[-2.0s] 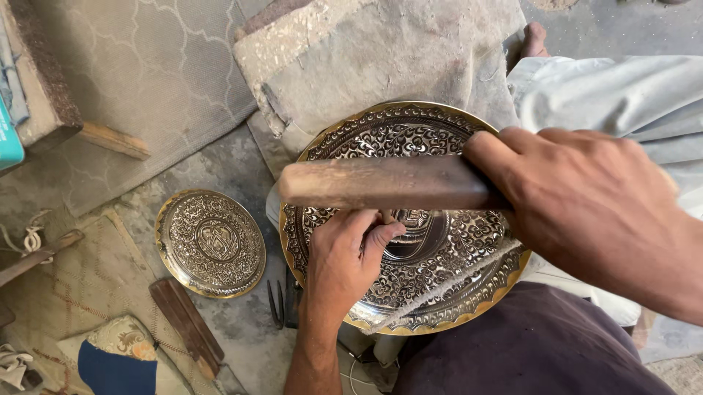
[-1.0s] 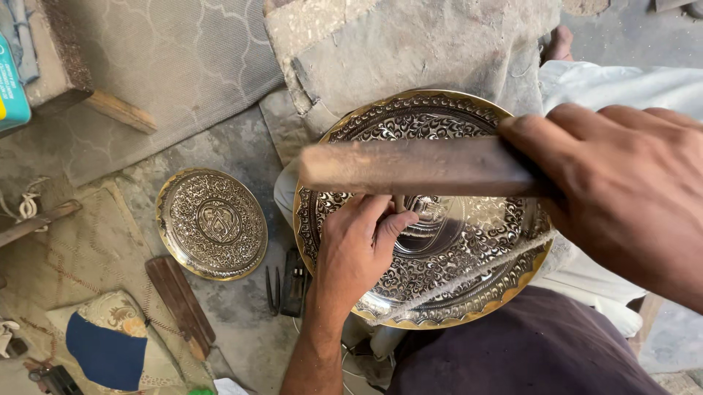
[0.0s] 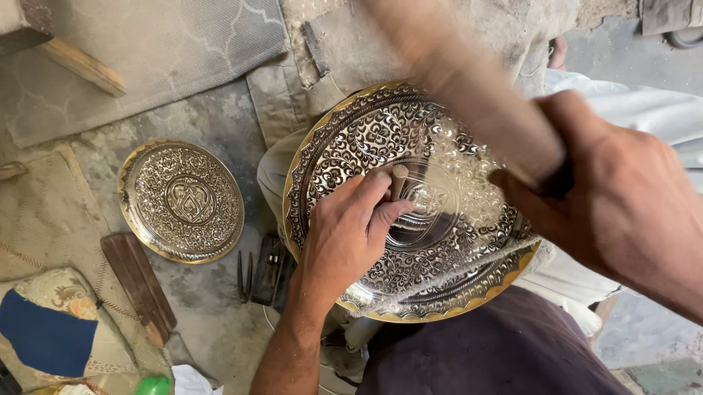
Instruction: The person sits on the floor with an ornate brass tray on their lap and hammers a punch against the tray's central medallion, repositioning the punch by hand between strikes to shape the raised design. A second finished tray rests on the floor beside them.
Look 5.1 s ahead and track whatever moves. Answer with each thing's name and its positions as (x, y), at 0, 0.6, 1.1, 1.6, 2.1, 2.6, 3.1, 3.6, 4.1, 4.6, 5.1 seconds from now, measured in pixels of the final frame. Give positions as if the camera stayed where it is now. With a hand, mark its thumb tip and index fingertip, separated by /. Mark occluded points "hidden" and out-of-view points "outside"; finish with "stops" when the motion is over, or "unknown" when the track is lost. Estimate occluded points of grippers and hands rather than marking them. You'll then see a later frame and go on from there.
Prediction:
wooden mallet stick: (472, 86) (434, 160) (437, 160) (427, 162) (440, 161) (587, 226) (534, 381) outside (574, 257) (685, 170) (693, 132)
small punch: (398, 182) (383, 197) (387, 193) (382, 196) (377, 196) (232, 318) outside outside (326, 377) (438, 230) (480, 211)
left hand: (410, 204)/(398, 172) (401, 205)/(386, 181) (398, 207)/(383, 179) (394, 206)/(380, 179) (390, 213)/(377, 188) (268, 333)/(255, 321) outside outside outside/(336, 378) (448, 256)/(439, 226) (478, 239)/(475, 208)
right hand: (517, 186)/(538, 123) (516, 191)/(513, 121) (510, 187)/(525, 132) (510, 199)/(525, 144) (522, 205)/(541, 167) (566, 292)/(640, 258) (535, 376)/(456, 317) outside/(464, 345) (576, 311)/(615, 265) (639, 237)/(676, 193) (650, 220)/(682, 159)

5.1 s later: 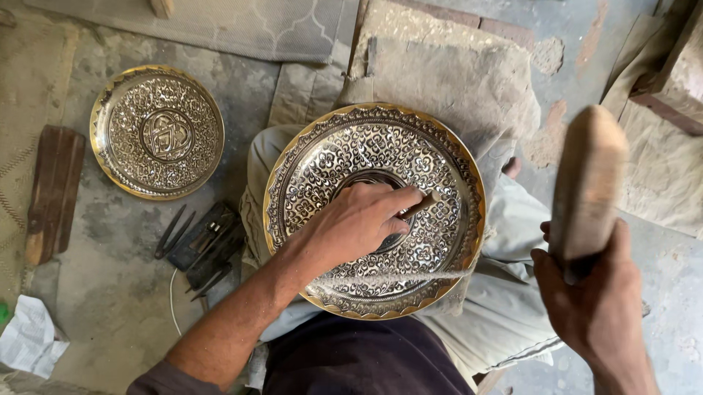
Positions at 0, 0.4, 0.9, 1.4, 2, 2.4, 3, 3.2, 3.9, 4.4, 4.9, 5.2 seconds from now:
wooden mallet stick: (585, 195) (557, 220) (540, 229) (446, 195) (384, 191) (390, 191) (399, 191) (396, 189) (371, 188) (399, 161) (380, 170) (382, 165)
small punch: (422, 205) (418, 218) (350, 199) (340, 214) (331, 230) (328, 222) (325, 216) (324, 218) (324, 206) (325, 196) stops
left hand: (411, 230)/(420, 201) (402, 236)/(412, 213) (365, 219)/(359, 196) (358, 222)/(346, 215) (350, 223)/(343, 219) (348, 216)/(336, 214) (342, 216)/(337, 211) (341, 217)/(335, 210) (333, 214)/(330, 212) (337, 202)/(330, 196) (336, 201)/(327, 197) (337, 195)/(330, 187)
right hand: (541, 258)/(574, 215) (528, 277)/(554, 235) (530, 281)/(558, 241) (512, 220)/(503, 162) (471, 214)/(436, 165) (469, 208)/(433, 153) (471, 215)/(435, 157) (460, 206)/(431, 156) (461, 212)/(425, 159) (466, 189)/(441, 134) (460, 192)/(429, 127) (450, 170)/(416, 122)

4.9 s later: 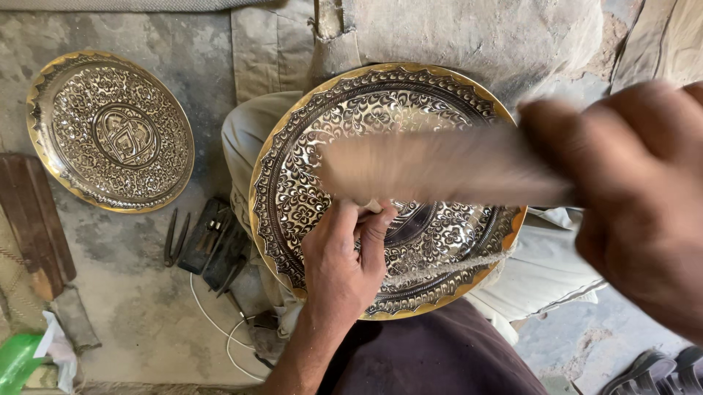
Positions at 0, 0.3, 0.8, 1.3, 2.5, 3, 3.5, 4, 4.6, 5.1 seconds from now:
wooden mallet stick: (456, 167) (463, 164) (479, 136) (503, 87) (490, 118) (449, 127) (435, 134) (444, 83) (431, 122) (448, 136)
small punch: (371, 206) (370, 202) (368, 195) (360, 182) (350, 175) (352, 180) (347, 176) (343, 173) (338, 180) (333, 185)
left hand: (389, 209)/(375, 204) (389, 202)/(376, 192) (381, 195)/(371, 185) (374, 193)/(361, 195) (365, 190)/(353, 174) (370, 185)/(358, 170) (366, 183)/(352, 177) (360, 184)/(350, 172) (353, 183)/(347, 173) (350, 179)/(344, 166)
right hand: (596, 187)/(546, 92) (582, 157)/(528, 92) (595, 148)/(538, 68) (573, 150)/(527, 81) (578, 152)/(574, 75) (567, 121)/(507, 59) (554, 133)/(508, 39) (547, 134)/(519, 69) (580, 147)/(527, 60) (568, 142)/(518, 72)

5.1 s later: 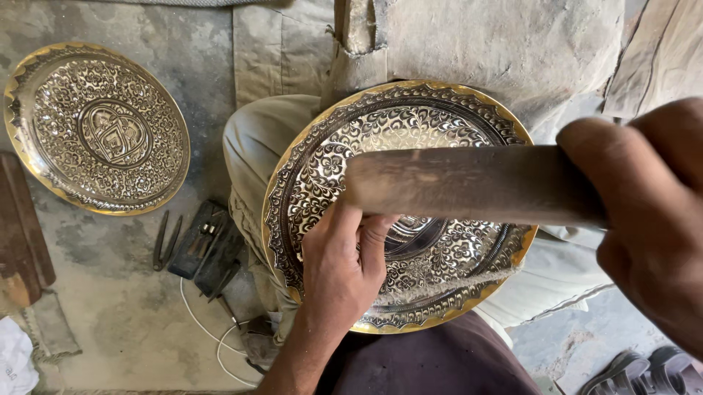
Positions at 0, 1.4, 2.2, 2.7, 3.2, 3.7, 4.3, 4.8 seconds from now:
wooden mallet stick: (489, 184) (475, 179) (466, 185) (443, 177) (456, 182) (449, 173) (448, 157) (460, 182)
small punch: (366, 219) (357, 214) hidden hidden hidden (347, 211) hidden hidden
left hand: (384, 215)/(376, 200) (373, 215)/(362, 211) (373, 211)/(360, 194) (369, 214)/(363, 204) (368, 209)/(357, 199) (368, 209)/(351, 206) (356, 207)/(353, 203) (365, 208)/(353, 199)
right hand: (607, 201)/(567, 136) (590, 212)/(552, 137) (596, 218)/(549, 133) (576, 191)/(539, 124) (591, 202)/(543, 125) (582, 193)/(537, 134) (599, 210)/(554, 141) (584, 204)/(534, 122)

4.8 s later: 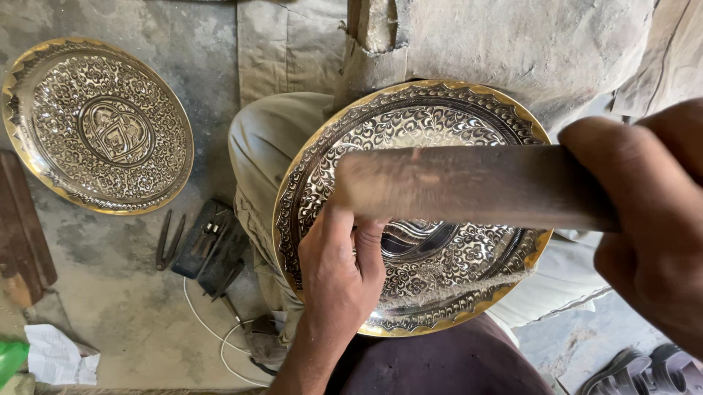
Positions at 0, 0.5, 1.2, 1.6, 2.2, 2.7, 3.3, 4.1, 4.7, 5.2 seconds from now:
wooden mallet stick: (483, 187) (617, 194) (695, 366) (695, 394) (664, 314) outside (612, 91) (572, 59) (571, 164) (562, 166)
small punch: hidden (308, 243) (305, 344) (435, 379) (365, 244) (373, 202) (378, 167) (398, 173) (404, 189) (402, 192)
large ornate brass tray: (412, 208) (412, 208) (425, 238) (426, 275) (399, 214) stops
left hand: (383, 211)/(370, 202) (342, 244)/(325, 237) (327, 357)/(296, 330) (396, 388)/(425, 379) (400, 269)/(371, 249) (402, 218)/(374, 210) (400, 192)/(380, 179) (410, 197)/(395, 175) (409, 213)/(405, 173) (405, 217)/(398, 182)
right hand: (615, 211)/(565, 127) (628, 231)/(650, 175) (653, 350)/(663, 336) (640, 383)/(653, 366) (610, 326)/(632, 302) (669, 179)/(640, 123) (609, 115)/(596, 49) (614, 150)/(606, 87) (592, 178)/(579, 135) (589, 187)/(584, 137)

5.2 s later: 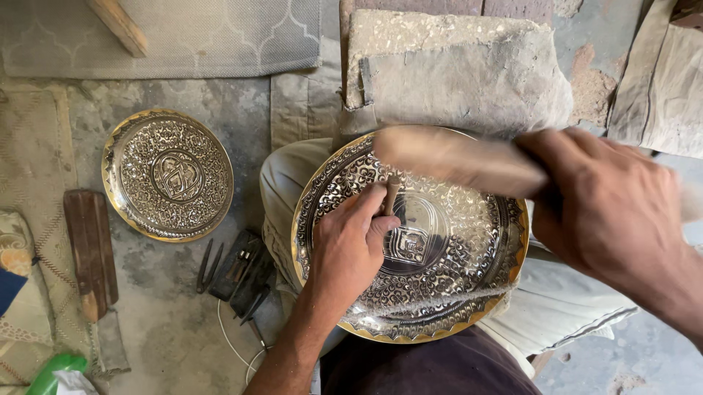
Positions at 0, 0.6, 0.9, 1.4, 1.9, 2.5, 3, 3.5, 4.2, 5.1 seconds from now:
wooden mallet stick: (522, 173) (520, 189) (478, 158) (504, 196) (444, 174) (467, 147) (513, 123) (449, 104) (489, 74) (528, 87)
small punch: (391, 196) (388, 214) (380, 213) (374, 224) (334, 208) (352, 202) (357, 188) (360, 181) (367, 189) (378, 206)
left hand: (395, 216)/(387, 188) (393, 227)/(384, 206) (392, 226)/(379, 208) (382, 233)/(369, 227) (357, 216)/(344, 214) (372, 203)/(356, 204) (374, 194)/(359, 194) (375, 196)/(359, 192) (376, 206)/(363, 194) (386, 222)/(374, 208)
right hand: (546, 188)/(535, 149) (529, 196)/(515, 161) (523, 195)/(509, 160) (506, 196)/(498, 165) (524, 209)/(515, 147) (468, 142)/(451, 88) (481, 112)/(465, 74) (519, 135)/(510, 80) (523, 144)/(521, 92) (535, 168)/(555, 121)

